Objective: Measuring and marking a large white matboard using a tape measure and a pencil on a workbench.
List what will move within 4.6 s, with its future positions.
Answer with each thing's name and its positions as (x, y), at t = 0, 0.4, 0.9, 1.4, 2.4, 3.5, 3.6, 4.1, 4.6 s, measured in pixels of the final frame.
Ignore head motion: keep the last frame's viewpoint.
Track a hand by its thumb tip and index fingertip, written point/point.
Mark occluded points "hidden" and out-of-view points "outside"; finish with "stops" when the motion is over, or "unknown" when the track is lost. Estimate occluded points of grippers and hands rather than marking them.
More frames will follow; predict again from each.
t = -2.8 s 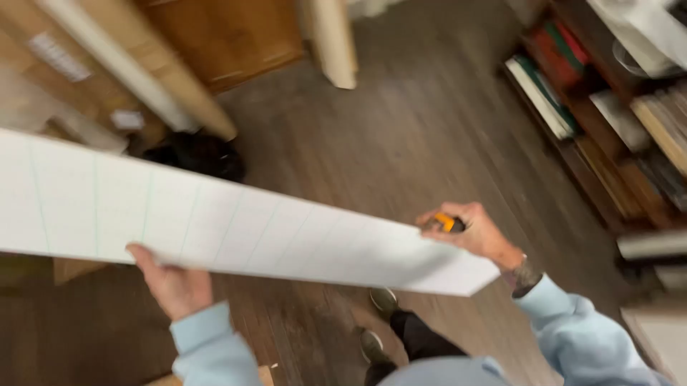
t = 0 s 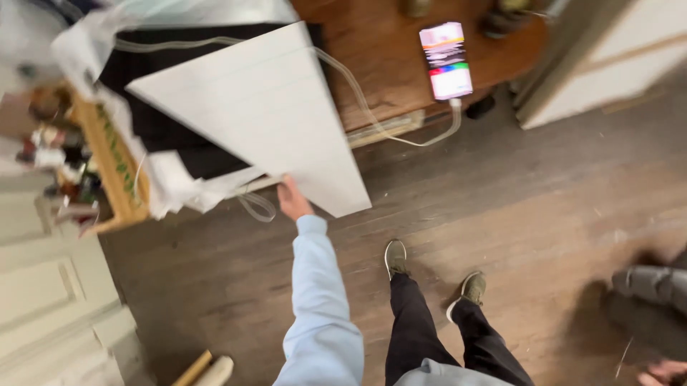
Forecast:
long white matboard offcut: (263, 118) outside stops
left hand: (288, 176)/(285, 174) (340, 202)/(332, 200) outside outside outside outside outside outside outside
right hand: (628, 373)/(642, 370) outside outside outside unknown

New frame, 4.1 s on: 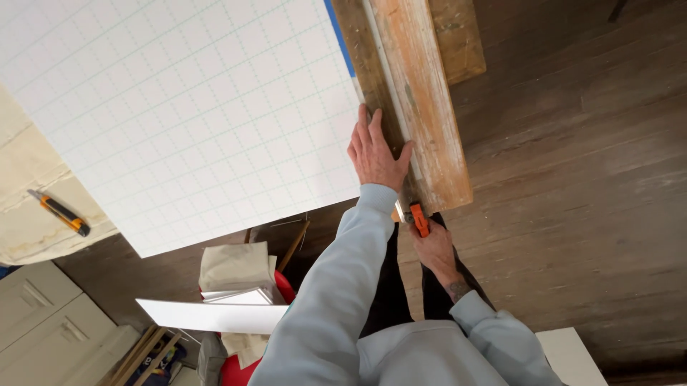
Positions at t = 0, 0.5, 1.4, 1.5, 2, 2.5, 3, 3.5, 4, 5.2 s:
orange spring clamp: (419, 220) (436, 267) (119, 214) (86, 199) (76, 175) (48, 180) (48, 180) (48, 180) (48, 180) hidden
long brown straightedge with blue tape: (363, 59) (363, 59) (363, 59) (363, 59) (363, 59) (363, 59) (363, 59) (363, 59) (363, 59) outside
left hand: (412, 145)/(377, 110) (416, 189)/(373, 157) (143, 203)/(129, 217) (113, 193)/(96, 206) (100, 170)/(70, 180) (259, 98)/(210, 83) (353, 51)/(306, 38) outside outside outside
right hand: (410, 225)/(418, 228) (432, 282)/(444, 260) (440, 172)/(474, 147) (434, 169)/(465, 144) (454, 180)/(492, 167) (606, 186)/(626, 182) outside outside unknown

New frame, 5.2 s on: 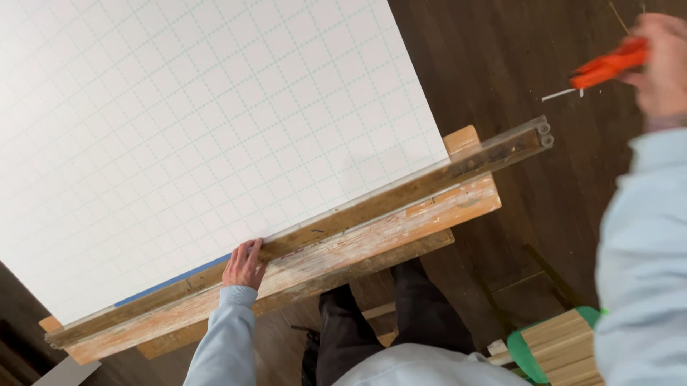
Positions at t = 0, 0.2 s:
orange spring clamp: (610, 64) (643, 117)
right hand: (646, 38)/(636, 38) (684, 101)/(652, 109)

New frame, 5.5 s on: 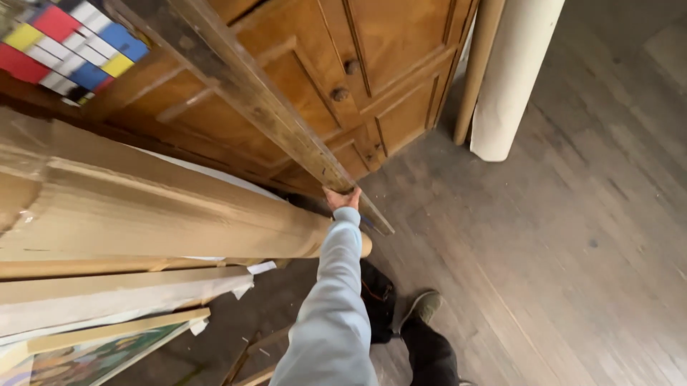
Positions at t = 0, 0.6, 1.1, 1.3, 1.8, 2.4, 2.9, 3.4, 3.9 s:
long brown straightedge with blue tape: (290, 134) (279, 125) (305, 126) hidden hidden hidden hidden hidden hidden
left hand: (358, 189)/(328, 181) (346, 175)/(313, 173) (348, 165)/(335, 153) (530, 284)/(530, 259) outside outside outside outside outside

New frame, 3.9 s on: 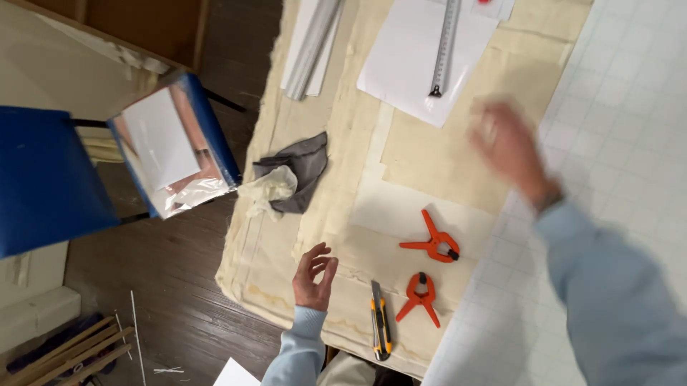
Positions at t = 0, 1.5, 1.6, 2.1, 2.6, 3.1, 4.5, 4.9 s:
left hand: (336, 260)/(324, 243) (316, 349)/(310, 335) (349, 346)/(340, 323) outside outside outside outside outside

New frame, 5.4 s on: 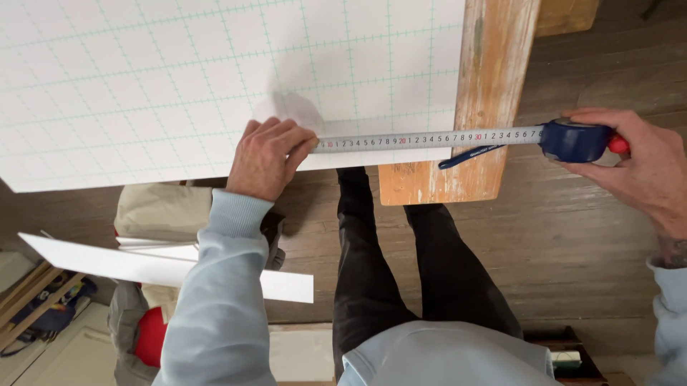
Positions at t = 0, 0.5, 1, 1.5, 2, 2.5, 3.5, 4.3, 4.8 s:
blue tape measure: (574, 140) (537, 137) (543, 136) (547, 129) (544, 100) (552, 87) outside outside outside
pencil with red top: (618, 144) (576, 141) (582, 138) (588, 131) (585, 104) (593, 71) outside outside outside
large white gridded matboard: (220, 75) (220, 75) (220, 75) (224, 70) (214, 72) (243, 27) outside stops
left hand: (316, 145)/(311, 144) (294, 151)/(288, 142) (349, 166)/(343, 165) (330, 170)/(326, 166) (335, 155)/(331, 148) (238, 127)/(217, 127) (215, 74)/(152, 54) (290, 44)/(288, 7) (287, 43)/(284, 8)
right hand: (561, 164)/(580, 119) (528, 162)/(539, 115) (532, 158)/(547, 115) (536, 149)/(552, 107) (529, 125)/(539, 86) (540, 109)/(553, 77) (540, 33)/outside (563, 27)/outside (562, 25)/outside

